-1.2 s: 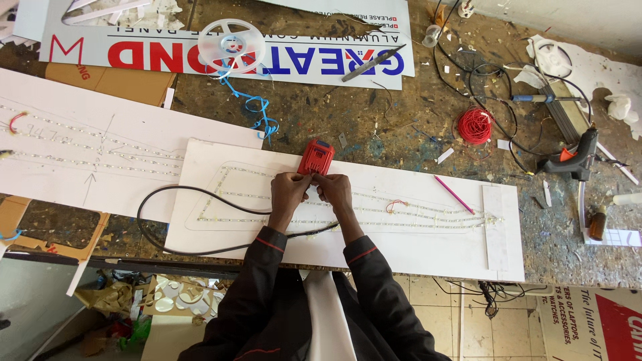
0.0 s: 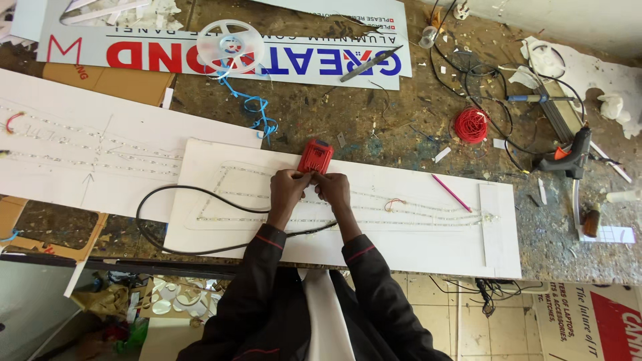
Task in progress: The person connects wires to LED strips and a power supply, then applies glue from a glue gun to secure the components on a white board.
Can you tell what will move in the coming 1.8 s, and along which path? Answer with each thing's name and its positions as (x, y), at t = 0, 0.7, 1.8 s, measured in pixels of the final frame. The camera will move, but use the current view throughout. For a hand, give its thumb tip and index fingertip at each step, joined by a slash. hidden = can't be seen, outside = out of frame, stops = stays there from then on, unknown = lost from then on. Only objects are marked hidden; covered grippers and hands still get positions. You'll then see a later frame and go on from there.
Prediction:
right hand: (311, 175)/(313, 184) (311, 175)/(313, 183) (312, 189)/(313, 179)

